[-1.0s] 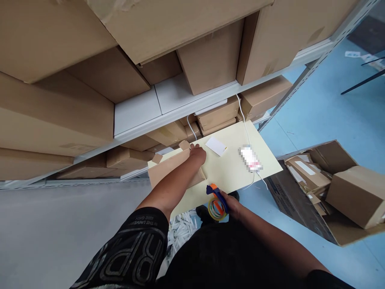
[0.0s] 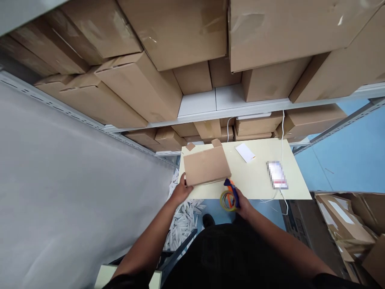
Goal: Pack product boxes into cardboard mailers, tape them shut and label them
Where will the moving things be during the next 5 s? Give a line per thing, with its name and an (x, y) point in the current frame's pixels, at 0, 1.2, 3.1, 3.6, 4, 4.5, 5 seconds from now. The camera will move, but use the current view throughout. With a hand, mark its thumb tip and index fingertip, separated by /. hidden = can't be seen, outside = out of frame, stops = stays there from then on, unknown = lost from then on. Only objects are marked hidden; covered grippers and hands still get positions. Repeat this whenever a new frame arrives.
orange and blue tape dispenser: (230, 197) (224, 199) (228, 207) (214, 207) (221, 200) (229, 190) (240, 202)
brown cardboard mailer box: (206, 166) (211, 161) (199, 164) (204, 165) (203, 162) (195, 161) (195, 163)
left hand: (194, 192)/(188, 175) (216, 186)/(211, 168) (202, 189)/(204, 172) (203, 192)/(209, 176) (190, 187)/(196, 172) (209, 180)/(207, 163) (211, 178)/(207, 162)
right hand: (235, 187)/(228, 192) (230, 192)/(219, 196) (233, 196)/(228, 201) (216, 195)/(212, 200) unknown

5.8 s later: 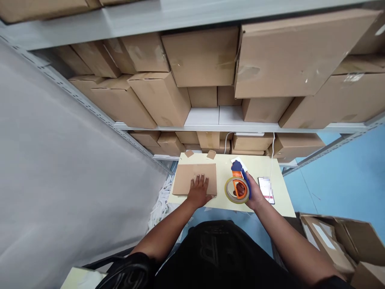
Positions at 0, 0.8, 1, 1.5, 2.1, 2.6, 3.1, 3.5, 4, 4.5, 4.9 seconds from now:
orange and blue tape dispenser: (238, 183) (215, 115) (213, 114) (217, 114) stops
brown cardboard mailer box: (195, 179) (195, 179) (195, 179) (195, 181) (202, 181) (202, 182) (203, 177) (201, 174) stops
right hand: (244, 172)/(239, 179) (215, 118)/(223, 119) (213, 117)/(219, 116) (218, 182)/(217, 187) (225, 192)/(221, 197) (226, 191)/(222, 198) (228, 177)/(223, 181) (229, 182)/(227, 184) (235, 191)/(233, 196) (249, 193)/(245, 196) (248, 193)/(246, 197)

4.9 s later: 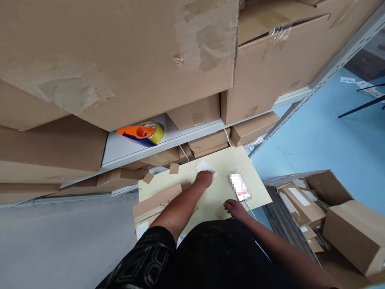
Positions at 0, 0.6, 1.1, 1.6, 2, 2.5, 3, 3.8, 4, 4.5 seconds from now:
white adhesive label: (205, 168) (209, 172) (197, 168) (190, 168) (172, 178) (158, 214) (130, 241) (112, 262) (115, 258) (119, 259)
left hand: (208, 179)/(209, 178) (203, 174)/(203, 168) (191, 167)/(190, 169) (180, 171)/(180, 170) (163, 179)/(161, 189) (126, 235)/(130, 244) outside/(86, 286) outside outside outside
right hand: (225, 204)/(224, 208) (221, 197)/(220, 201) (205, 171)/(205, 161) (204, 172)/(205, 161) (197, 178)/(200, 162) (168, 216)/(174, 194) (107, 269)/(122, 252) outside/(108, 269) (92, 288)/(112, 267) (97, 287)/(115, 268)

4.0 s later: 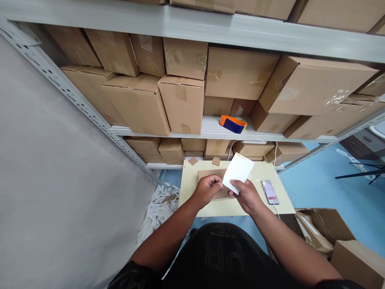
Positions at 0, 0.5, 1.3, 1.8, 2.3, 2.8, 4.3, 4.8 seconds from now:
white adhesive label: (238, 173) (239, 174) (240, 176) (223, 182) (212, 181) (209, 181) (210, 182) (213, 184)
left hand: (223, 184)/(222, 186) (225, 186)/(224, 188) (226, 188)/(225, 190) (221, 184)/(220, 186) (209, 188)/(208, 191) (196, 188)/(198, 189) (215, 190)/(212, 196) (203, 189)/(201, 187)
right hand: (230, 180)/(230, 180) (231, 182)/(230, 182) (232, 184)/(231, 184) (225, 184)/(226, 183) (223, 179)/(222, 183) (215, 175)/(217, 179) (222, 186)/(222, 191) (224, 183)/(225, 188)

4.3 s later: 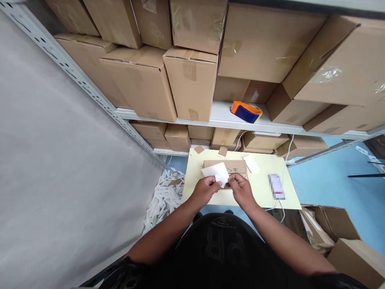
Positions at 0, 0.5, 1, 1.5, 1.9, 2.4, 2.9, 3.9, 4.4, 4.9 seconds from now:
white adhesive label: (217, 173) (220, 176) (222, 174) (218, 186) (224, 178) (229, 169) (230, 169) (221, 174) (224, 170) (215, 173)
left hand: (221, 182)/(218, 188) (209, 180)/(207, 178) (213, 174)/(212, 173) (212, 173)/(216, 172) (211, 168)/(210, 169) (225, 181)/(222, 183) (221, 177)/(220, 183) (208, 176)/(208, 179) (216, 183)/(212, 180) (214, 179)/(215, 180)
right hand: (229, 178)/(229, 184) (231, 176)/(232, 181) (226, 180)/(223, 185) (229, 177)/(231, 186) (234, 174)/(236, 181) (232, 175)/(232, 185) (235, 176)/(228, 182) (228, 182)/(231, 188) (229, 177)/(229, 182) (236, 174)/(225, 178)

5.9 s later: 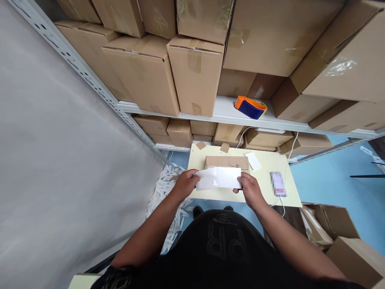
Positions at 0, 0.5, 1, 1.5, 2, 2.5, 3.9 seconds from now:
white adhesive label: (228, 177) (235, 178) (222, 175) (234, 181) (235, 171) (225, 166) (226, 168)
translucent label backing paper: (205, 179) (169, 181) hidden hidden hidden hidden hidden
left hand: (199, 179)/(202, 179) (161, 182)/(164, 178) (198, 172)/(202, 183) (223, 175)/(216, 174) (227, 169)/(223, 170) (217, 164)/(215, 161) (210, 178)/(207, 168)
right hand: (238, 177)/(236, 181) (242, 178)/(241, 182) (239, 180)/(235, 177) (250, 182)/(245, 178) (251, 170)/(249, 166) (234, 168)/(231, 166) (245, 174)/(244, 172)

